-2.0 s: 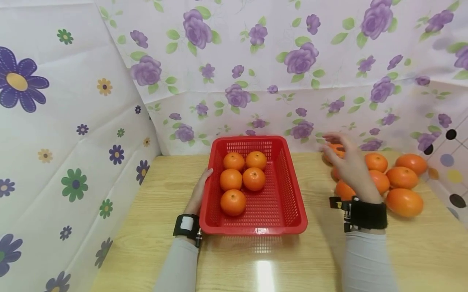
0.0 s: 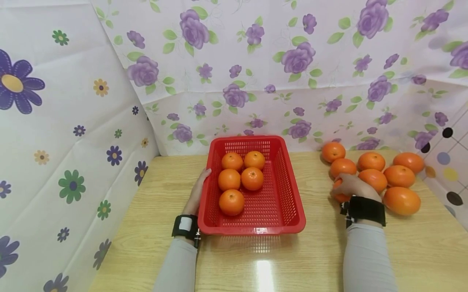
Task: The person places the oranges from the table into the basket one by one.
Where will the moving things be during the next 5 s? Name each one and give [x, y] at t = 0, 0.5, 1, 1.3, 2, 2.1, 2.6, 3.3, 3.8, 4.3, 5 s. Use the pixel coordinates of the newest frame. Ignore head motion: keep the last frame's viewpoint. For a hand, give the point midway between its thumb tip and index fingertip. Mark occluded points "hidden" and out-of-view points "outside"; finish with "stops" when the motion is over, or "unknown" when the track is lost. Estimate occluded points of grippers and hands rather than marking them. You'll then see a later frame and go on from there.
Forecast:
orange: [344, 190] [344, 190] [346, 189] [343, 185] [330, 172] [329, 171] [321, 167] [310, 164] [296, 165] [273, 163] [245, 171]
right hand: [330, 191] [329, 192] [329, 190] [326, 185] [314, 166] [312, 165] [306, 162] [294, 161] [282, 164] [261, 163] [234, 171]

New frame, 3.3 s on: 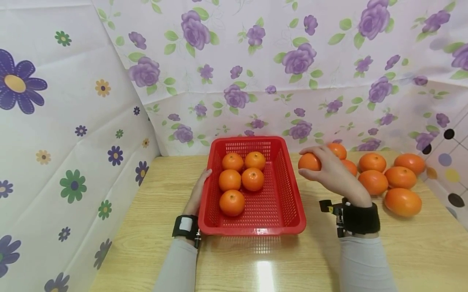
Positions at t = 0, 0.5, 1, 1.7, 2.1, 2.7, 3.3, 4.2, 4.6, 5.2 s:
orange: [310, 165] [297, 166] [275, 163] [247, 171] [247, 180] [253, 194] [259, 201] stops
right hand: [295, 162] [282, 164] [262, 163] [234, 172] [235, 181] [242, 198] [246, 205] [245, 188] [245, 170] [266, 155]

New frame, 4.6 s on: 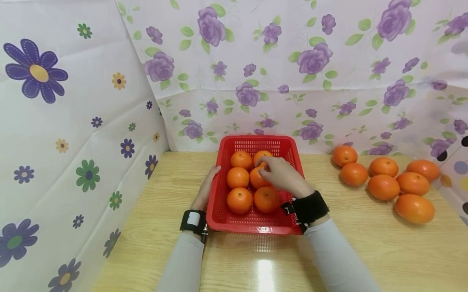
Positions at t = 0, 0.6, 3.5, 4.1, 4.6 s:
orange: [415, 208] [415, 208] [413, 208] [416, 201] [401, 183]
right hand: [254, 169] [277, 154] [402, 196] [406, 189] [389, 172]

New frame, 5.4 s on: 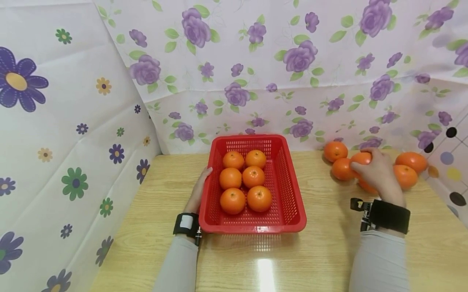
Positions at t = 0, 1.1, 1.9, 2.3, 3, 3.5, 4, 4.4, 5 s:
orange: [364, 165] [326, 153] [291, 142] [266, 146] [246, 155] [241, 161] [245, 164] [249, 172] [250, 171]
orange: [255, 160] [255, 160] [255, 160] [255, 160] hidden hidden hidden [266, 158] [265, 160]
orange: [253, 177] [253, 177] [253, 177] [253, 177] [253, 177] [253, 177] [263, 180] [268, 183] [269, 184]
right hand: [352, 156] [315, 147] [281, 139] [257, 145] [236, 157] [231, 160] [236, 164] [241, 167] [245, 171]

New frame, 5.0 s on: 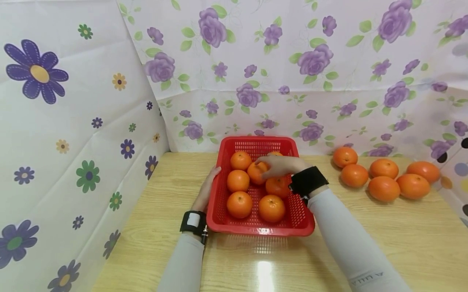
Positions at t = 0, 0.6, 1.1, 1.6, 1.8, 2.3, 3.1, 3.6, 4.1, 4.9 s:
right hand: [254, 172] [267, 164] [278, 150] [297, 146] [302, 146] [321, 148] [348, 148] [369, 150] [385, 157] [378, 174]

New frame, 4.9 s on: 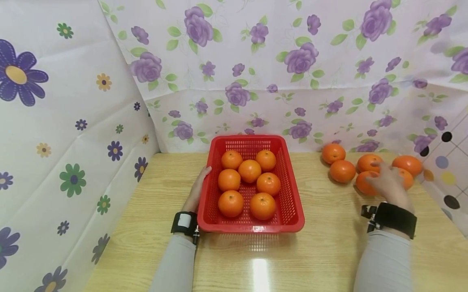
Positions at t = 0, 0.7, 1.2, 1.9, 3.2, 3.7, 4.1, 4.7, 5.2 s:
orange: [369, 183] [369, 184] [369, 185] [373, 176] [348, 160] [330, 158] [322, 157] [293, 155] [264, 161]
right hand: [364, 170] [358, 179] [356, 180] [360, 167] [333, 154] [316, 154] [309, 151] [280, 152] [255, 163]

